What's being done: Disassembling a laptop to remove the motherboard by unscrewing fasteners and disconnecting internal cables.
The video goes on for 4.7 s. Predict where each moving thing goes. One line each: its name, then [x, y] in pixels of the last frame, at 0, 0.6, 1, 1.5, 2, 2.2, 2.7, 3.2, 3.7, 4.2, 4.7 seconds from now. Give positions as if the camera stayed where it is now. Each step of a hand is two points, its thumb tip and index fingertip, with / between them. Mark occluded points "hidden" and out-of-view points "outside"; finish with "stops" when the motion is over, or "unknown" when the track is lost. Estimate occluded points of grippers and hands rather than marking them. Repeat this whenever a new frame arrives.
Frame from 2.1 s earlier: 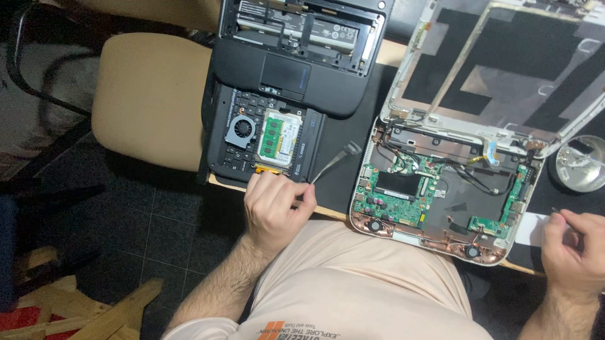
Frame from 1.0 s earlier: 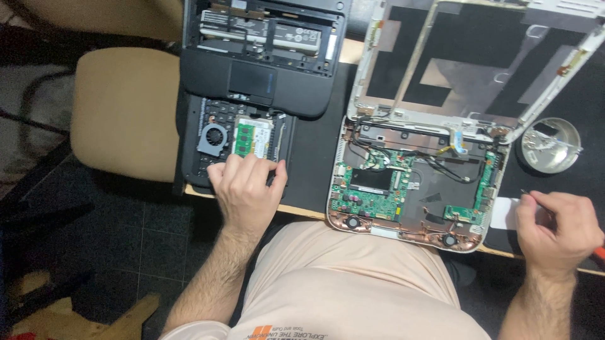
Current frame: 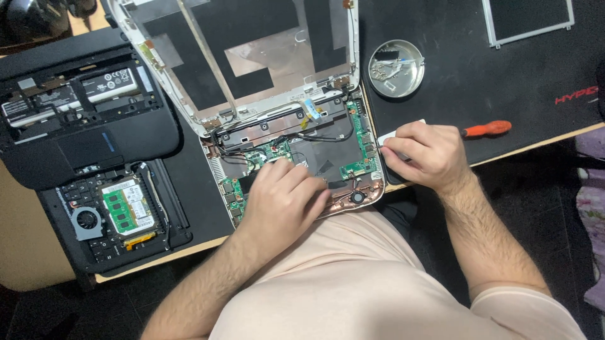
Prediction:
orange-handled screwdriver: [461, 133] [447, 146] [445, 145] [442, 141] [435, 142] [439, 142] [452, 143] stops
left hand: [327, 191]/[322, 189] [342, 179]/[337, 177] [342, 178]/[338, 177] [342, 179]/[337, 180] [344, 178]/[338, 179] [343, 180]/[336, 180] [341, 171]/[340, 169] [340, 181]/[338, 177] [344, 184]/[335, 183] [344, 184]/[336, 177] [346, 175]/[342, 172]
right hand: [382, 142]/[387, 144] [353, 172]/[368, 173] [352, 172]/[369, 175] [350, 172]/[369, 176] [351, 169]/[367, 173] [353, 170]/[369, 175] [356, 167]/[376, 171] stops

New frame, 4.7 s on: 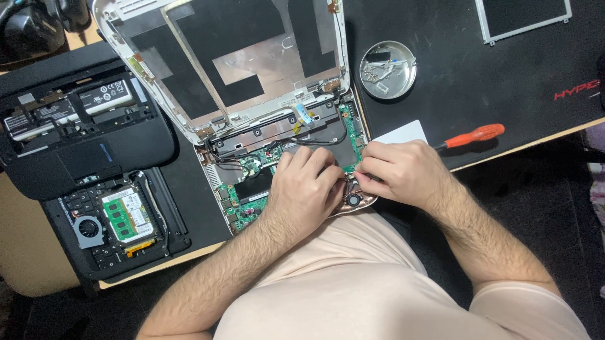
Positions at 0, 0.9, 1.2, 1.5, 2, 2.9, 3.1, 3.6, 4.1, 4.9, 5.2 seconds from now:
left hand: [341, 179]/[338, 176] [333, 188]/[327, 184] [334, 186]/[327, 182] [338, 182]/[335, 175] [342, 171]/[338, 170] [330, 182]/[328, 179] [333, 187]/[334, 175] [338, 182]/[332, 185] [337, 176]/[334, 175] [331, 183]/[324, 185] [333, 178]/[327, 180]

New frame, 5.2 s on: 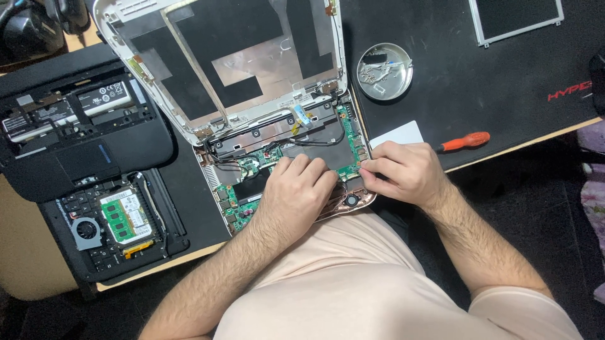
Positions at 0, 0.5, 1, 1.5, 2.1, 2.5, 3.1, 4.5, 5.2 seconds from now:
orange-handled screwdriver: [440, 147] [441, 147] [441, 147] [441, 147] [441, 147] [447, 150] [430, 117] [419, 187] [393, 200]
left hand: [331, 178]/[325, 180] [332, 182]/[325, 189] [336, 186]/[329, 190] [342, 204]/[336, 190] [335, 198]/[334, 185] [312, 186]/[319, 182] [330, 180]/[338, 188] [336, 180]/[335, 169] [337, 184]/[336, 168]
right hand: [360, 164]/[365, 166] [360, 165]/[365, 167] [359, 165]/[365, 167] [358, 164]/[365, 167] [358, 165]/[366, 168] [361, 172]/[367, 173] [333, 182]/[349, 180] [361, 178]/[359, 179] [356, 187]/[348, 186]

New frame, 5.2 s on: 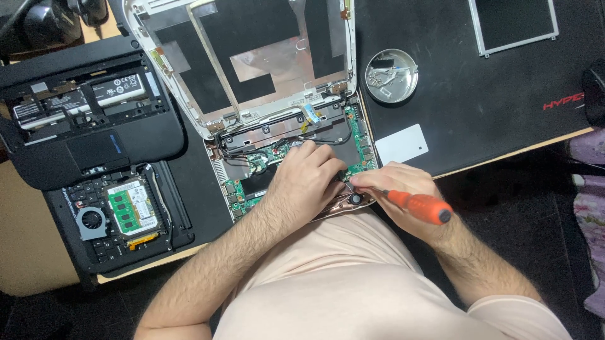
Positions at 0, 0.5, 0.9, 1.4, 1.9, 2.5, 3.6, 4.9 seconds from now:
orange-handled screwdriver: [397, 197] [398, 193] [398, 175] [390, 183] [401, 180] [472, 124] [444, 63] [412, 85]
left hand: [341, 183]/[341, 168] [358, 181]/[354, 182] [358, 177]/[346, 177] [354, 181]/[344, 177] [355, 191]/[349, 167] [341, 187]/[336, 169] [348, 181]/[340, 167] [395, 96]/[417, 62]
right hand: [362, 184]/[354, 183] [364, 183]/[354, 184] [353, 188]/[351, 172] [350, 187]/[353, 175] [356, 179]/[351, 166] [403, 138]/[380, 147] [366, 90]/[376, 88] [368, 99]/[372, 110]

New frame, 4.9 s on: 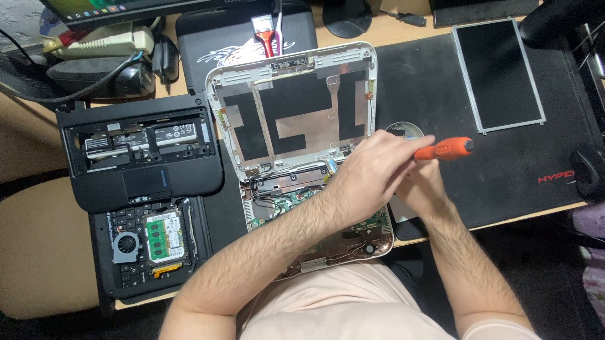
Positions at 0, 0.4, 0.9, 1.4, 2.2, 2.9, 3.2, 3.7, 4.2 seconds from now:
orange-handled screwdriver: [423, 153] [412, 142] [408, 143] [415, 147] [409, 145] [423, 133] [430, 145] [510, 128] [520, 123]
L-shaped green daughterboard: [374, 219] [374, 219] [374, 219] [374, 219] [374, 219] [383, 206] [381, 206] [351, 223] [344, 225]
left hand: [411, 161]/[429, 137] [410, 153]/[394, 147] [393, 147]/[412, 143] [406, 157]/[420, 135] [400, 154]/[397, 147] [370, 225]/[363, 221] [370, 234]/[361, 226] [337, 252]/[337, 239] [329, 253]/[331, 241]
right hand: [384, 160]/[387, 169] [375, 159]/[383, 178] [384, 161]/[374, 168] [380, 159]/[373, 177] [375, 158]/[371, 165] [384, 156]/[379, 132] [383, 156]/[373, 138] [434, 138]/[418, 143] [451, 134]/[436, 141]

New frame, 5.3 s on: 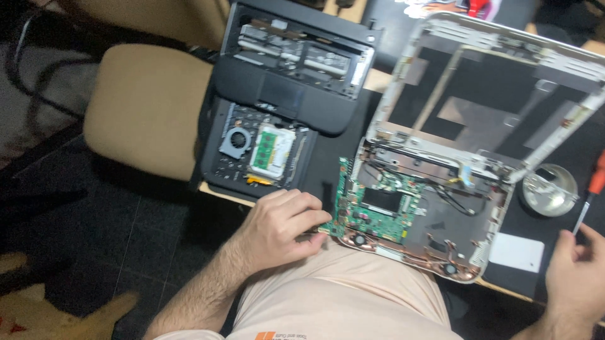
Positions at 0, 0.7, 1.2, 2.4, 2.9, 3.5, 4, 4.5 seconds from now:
orange-handled screwdriver: [590, 196] [587, 222] [591, 201] [589, 198] stops
L-shaped green daughterboard: [340, 203] [280, 124] [279, 99] [292, 122] [296, 130] [294, 123] stops
left hand: [326, 228]/[326, 219] [299, 143]/[286, 138] [304, 116]/[288, 116] [280, 129]/[281, 109] [284, 133]/[291, 116] [365, 193]/[354, 204] [385, 191]/[380, 184] [373, 195]/[382, 190]
right hand: [567, 233]/[576, 226] [577, 234]/[573, 267] [567, 237]/[589, 232] [562, 235]/[574, 236] [561, 236]/[572, 238] [565, 217]/[573, 231] [567, 217]/[580, 226] [566, 221]/[572, 234]

